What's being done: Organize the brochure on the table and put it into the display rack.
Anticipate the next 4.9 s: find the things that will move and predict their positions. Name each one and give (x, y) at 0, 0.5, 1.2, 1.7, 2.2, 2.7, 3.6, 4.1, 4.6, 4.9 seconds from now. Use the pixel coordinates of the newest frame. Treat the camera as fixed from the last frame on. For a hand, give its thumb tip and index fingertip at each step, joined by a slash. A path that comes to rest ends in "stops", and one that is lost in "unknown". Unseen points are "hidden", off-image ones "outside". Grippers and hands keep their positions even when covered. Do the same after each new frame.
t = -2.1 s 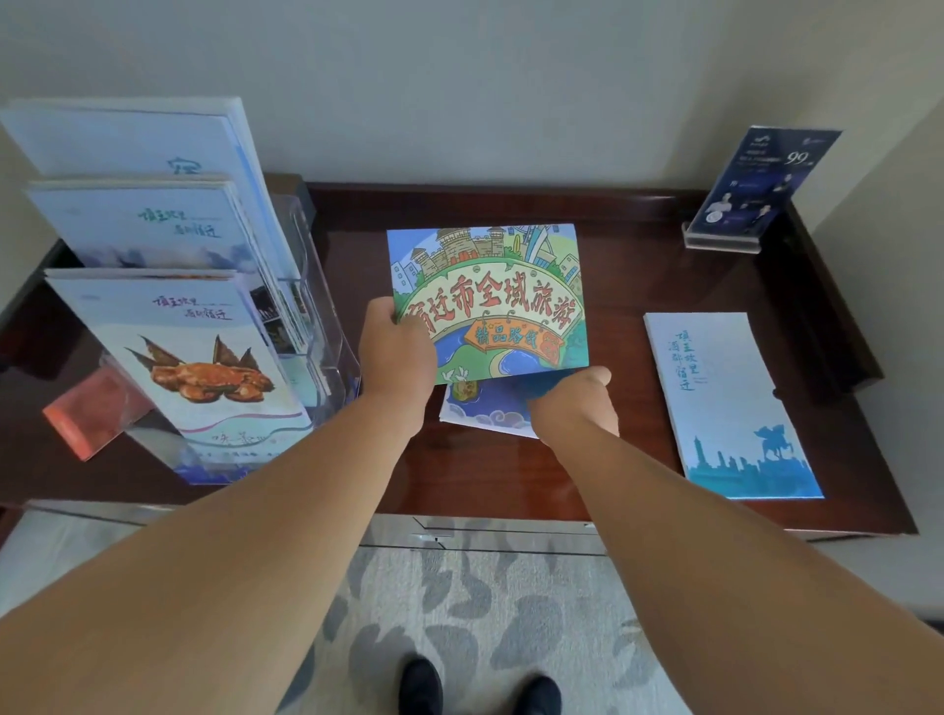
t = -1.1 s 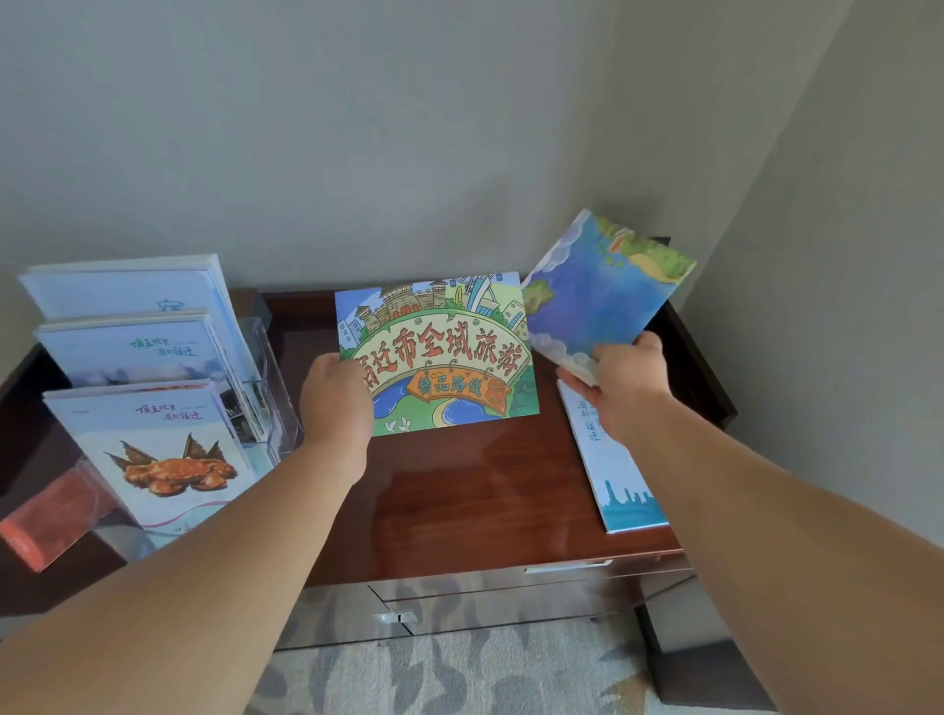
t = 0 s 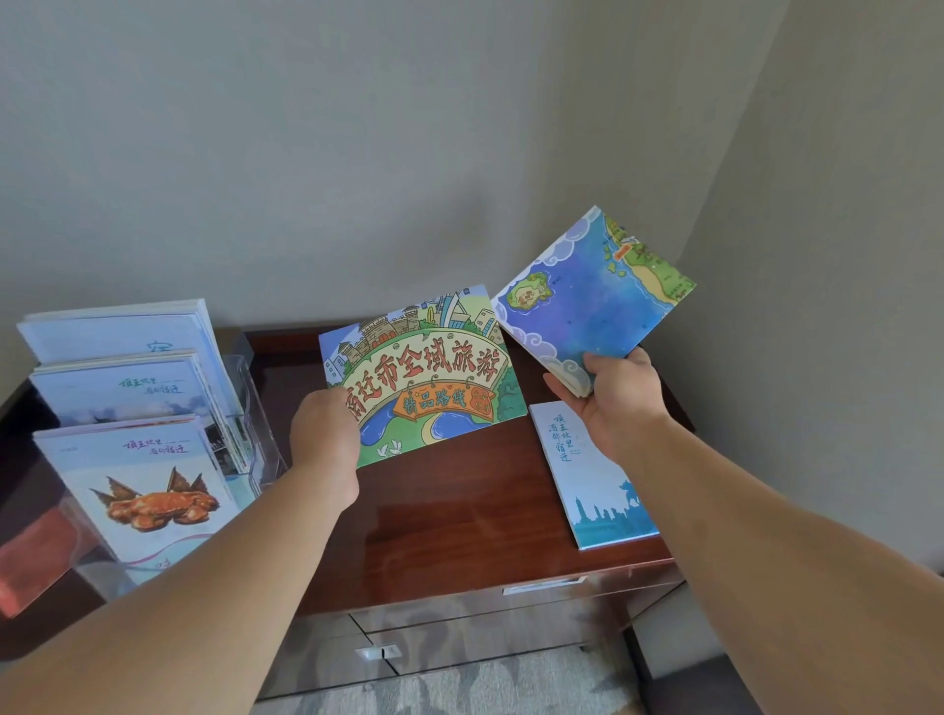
green cartoon tourism brochure: (425, 373) (430, 377) (419, 365) (430, 359) (439, 352) (443, 359) (448, 349) (472, 350) (474, 315) (497, 305)
blue illustrated folded map: (594, 298) (593, 294) (602, 289) (588, 299) (584, 303) (589, 302) (585, 307) (606, 290) (583, 291) (554, 345)
left hand: (340, 395)/(362, 410) (346, 396)/(365, 407) (330, 393)/(351, 396) (339, 389)/(362, 389) (343, 365)/(366, 375) (366, 388)/(373, 383) (361, 360)/(381, 357) (385, 373)/(410, 371) (394, 363)/(414, 348) (420, 341)/(440, 332)
right hand: (579, 356)/(594, 338) (575, 353)/(589, 331) (584, 349)/(598, 322) (576, 362)/(578, 331) (581, 360)/(583, 333) (582, 365)/(582, 331) (583, 362)/(581, 329) (579, 339)/(576, 321) (548, 344)/(535, 325) (508, 375)/(503, 358)

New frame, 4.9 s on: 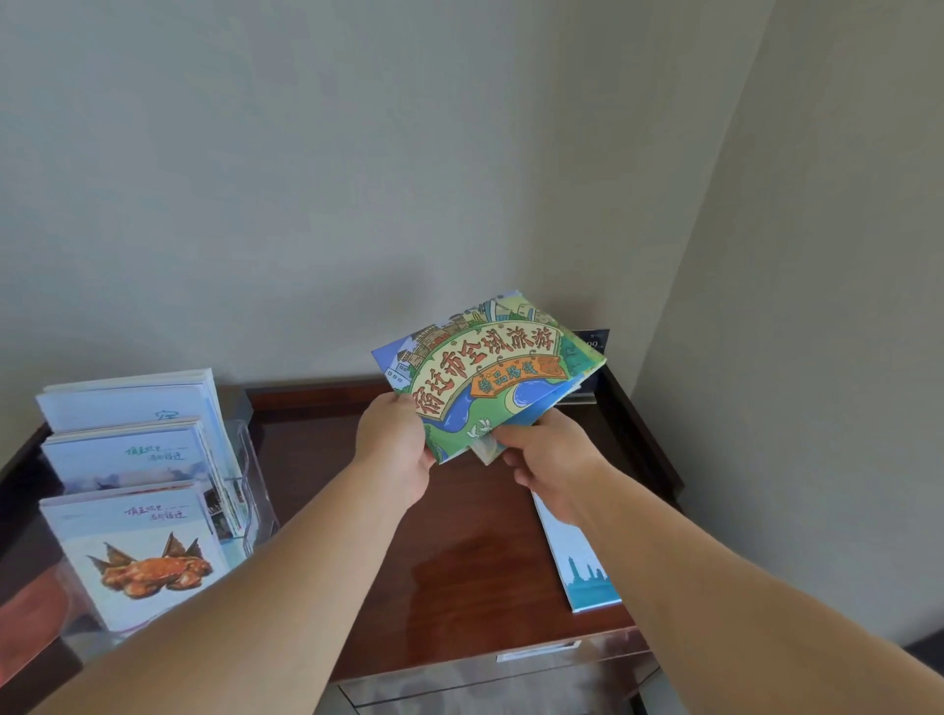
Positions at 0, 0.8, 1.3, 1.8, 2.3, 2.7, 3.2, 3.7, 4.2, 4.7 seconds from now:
green cartoon tourism brochure: (484, 370) (464, 353) (459, 421) (443, 515) (445, 538) (444, 550) (446, 546) (446, 548) (386, 497) (85, 449)
left hand: (413, 404)/(431, 396) (392, 385)/(409, 369) (390, 450)/(405, 414) (389, 543)/(406, 508) (400, 536)/(389, 536) (440, 527)/(437, 493) (441, 527)/(435, 494) (397, 525)/(393, 529) (322, 467)/(327, 462) outside
right hand: (495, 436)/(491, 419) (544, 407)/(531, 388) (529, 422)/(519, 411) (499, 452)/(497, 477) (467, 498)/(508, 458) (451, 528)/(460, 488) (454, 527)/(464, 487) (453, 540)/(480, 494) (391, 436)/(391, 407) (174, 376)/(232, 349)

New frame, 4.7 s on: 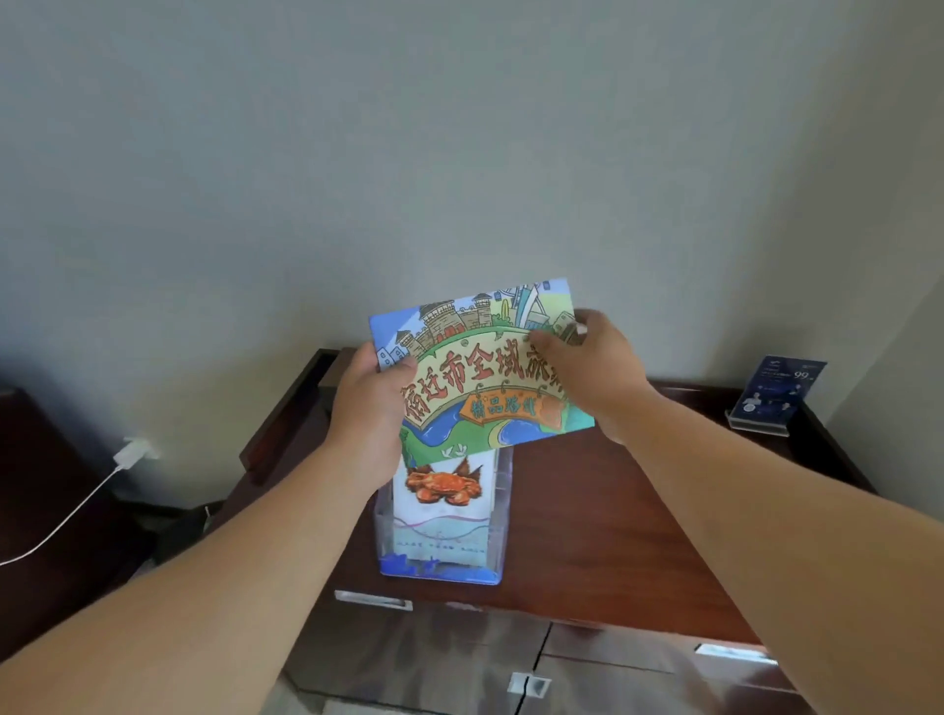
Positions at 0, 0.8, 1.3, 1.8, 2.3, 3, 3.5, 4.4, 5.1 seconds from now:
green cartoon tourism brochure: (479, 372) (444, 458) (446, 479) (442, 504) (471, 513) stops
red fire safety leaflet: (303, 505) (303, 505) (303, 505) (303, 505) (303, 505) (342, 487) (358, 486) (334, 530) (326, 521)
left hand: (411, 362)/(420, 345) (396, 399)/(403, 389) (386, 421)/(391, 423) (393, 438)/(384, 435) (361, 421)/(356, 411) (272, 524)/(271, 516) (297, 497)/(309, 478) (337, 494)/(352, 471) (300, 484)/(299, 491)
right hand: (535, 330)/(559, 317) (447, 404)/(438, 395) (474, 420)/(462, 417) (465, 448)/(456, 431) (413, 431)/(410, 421) (315, 502)/(308, 492) (304, 487)/(310, 481) (289, 570)/(337, 495) (282, 569)/(331, 493)

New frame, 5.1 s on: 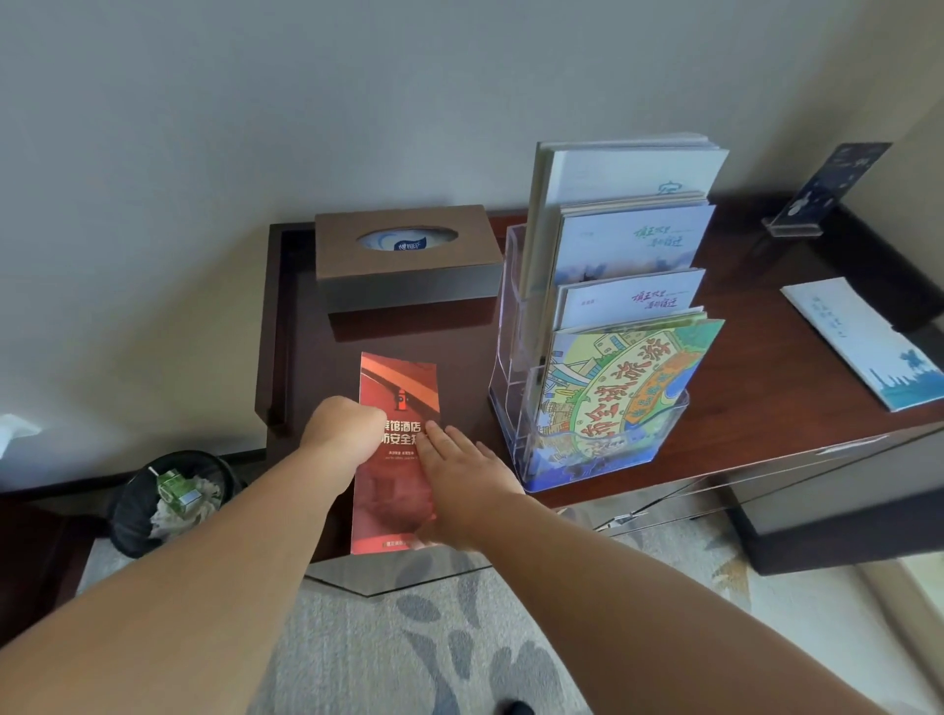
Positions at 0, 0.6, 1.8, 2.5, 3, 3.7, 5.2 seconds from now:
red fire safety leaflet: (395, 451) (453, 339) (635, 379) (626, 395) (647, 400) (654, 391) (654, 391)
white brochure with teal skyline: (866, 341) (866, 341) (866, 341) (866, 341) (866, 341) (866, 341) (894, 155)
left hand: (363, 422)/(368, 431) (414, 312)/(432, 309) (580, 381)/(601, 397) (558, 369)/(560, 380) (571, 352)/(581, 367) (932, 291)/outside (898, 176)/(920, 165)
right hand: (408, 533)/(418, 421) (510, 322)/(507, 330) (684, 363)/(690, 379) (677, 363)/(679, 381) (694, 356)/(693, 378) outside outside

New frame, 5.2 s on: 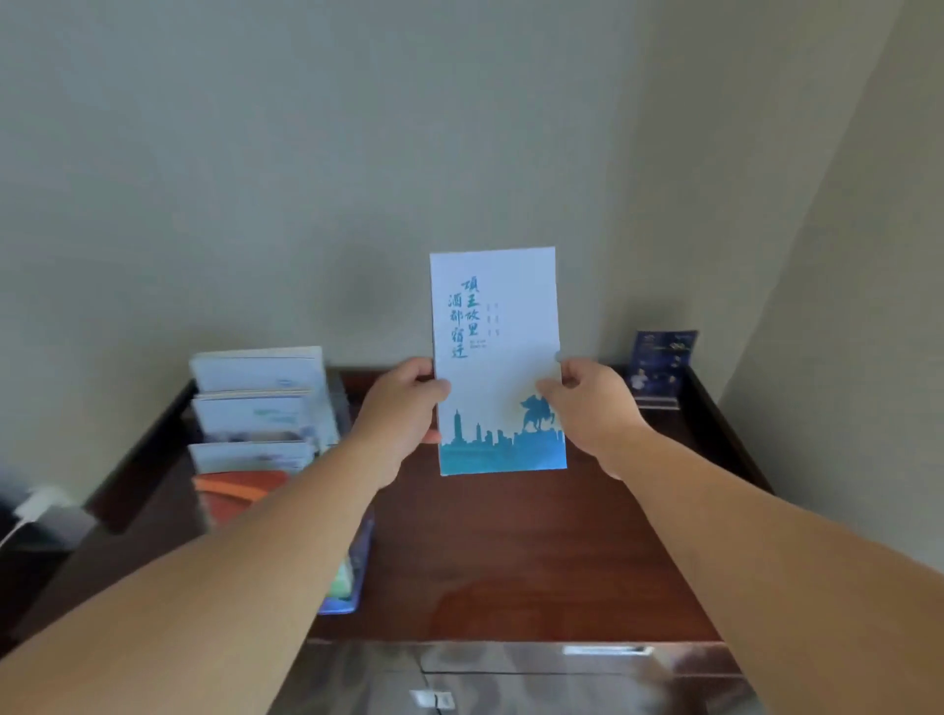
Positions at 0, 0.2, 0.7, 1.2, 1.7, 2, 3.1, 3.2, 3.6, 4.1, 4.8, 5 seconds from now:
green cartoon tourism brochure: (341, 575) (341, 575) (341, 575) (341, 575) (341, 575) (341, 575) (341, 575) (341, 575) (341, 575) (330, 535) (474, 476) (507, 441)
red fire safety leaflet: (240, 497) (240, 497) (240, 497) (240, 497) (240, 497) (240, 497) (240, 497) (240, 497) (240, 497) (254, 536) (418, 475) (460, 440)
white brochure with teal skyline: (499, 361) (378, 318) (225, 316) (268, 381) (268, 418) (269, 420) (270, 419) (270, 419) (270, 419) (276, 421) (425, 374) (458, 348)
clear acrylic display rack with brochures: (280, 472) (280, 472) (280, 472) (280, 472) (280, 472) (280, 472) (274, 486) (276, 486) (262, 487) (277, 486) (427, 435) (462, 405)
left hand: (443, 383)/(456, 376) (298, 319)/(301, 316) (130, 336)/(131, 332) (189, 404)/(196, 408) (184, 412)/(192, 397) (175, 428)/(189, 412) (206, 459)/(224, 486) (214, 456)/(233, 481) (180, 433)/(189, 442) (193, 446)/(228, 468) (344, 390)/(378, 414) (385, 365)/(414, 388)
right hand: (543, 380)/(548, 392) (421, 345)/(425, 361) (272, 329)/(269, 332) (319, 405)/(312, 414) (300, 424)/(316, 415) (301, 428)/(316, 429) (321, 446)/(317, 483) (325, 449)/(328, 467) (304, 425)/(320, 418) (318, 420)/(340, 438) (475, 373)/(457, 408) (510, 347)/(490, 379)

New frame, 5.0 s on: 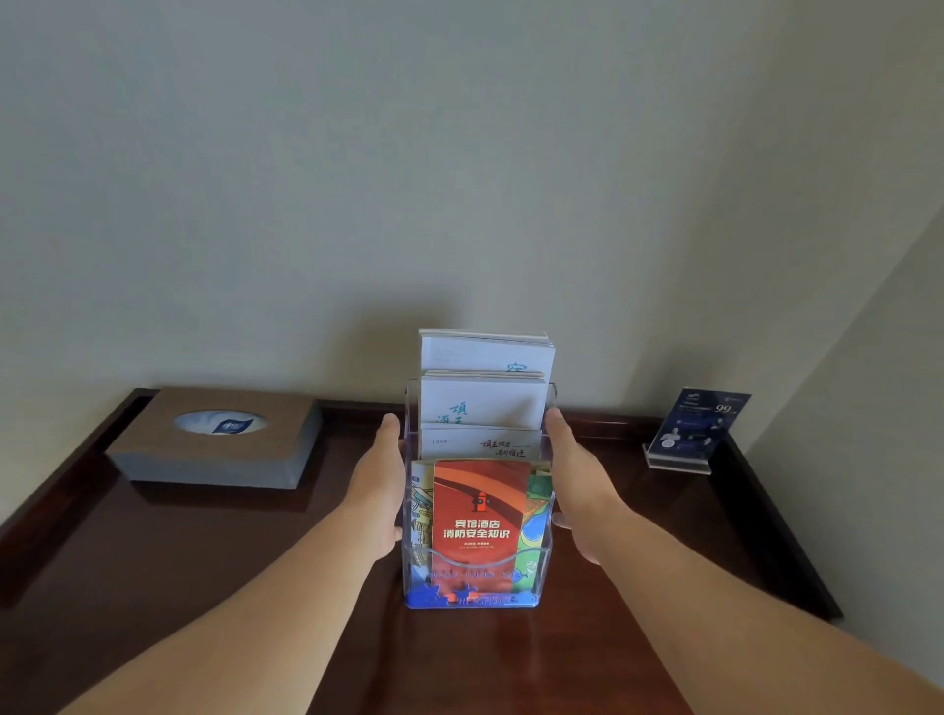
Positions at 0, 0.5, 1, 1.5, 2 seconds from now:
green cartoon tourism brochure: (535, 528) (546, 460) (537, 438) (532, 431) (531, 431)
red fire safety leaflet: (479, 528) (495, 461) (490, 439) (486, 430) (486, 428)
white brochure with teal skyline: (482, 404) (500, 357) (496, 340) (492, 332) (492, 328)
clear acrylic display rack with brochures: (481, 475) (499, 415) (493, 396) (489, 386) (490, 384)
left hand: (388, 419)/(421, 448) (418, 368)/(450, 397) (426, 346)/(439, 383) (426, 339)/(452, 370) (436, 347)/(452, 383)
right hand: (551, 412)/(519, 445) (564, 362)/(537, 396) (554, 349)/(526, 376) (542, 347)/(518, 371) (541, 356)/(550, 371)

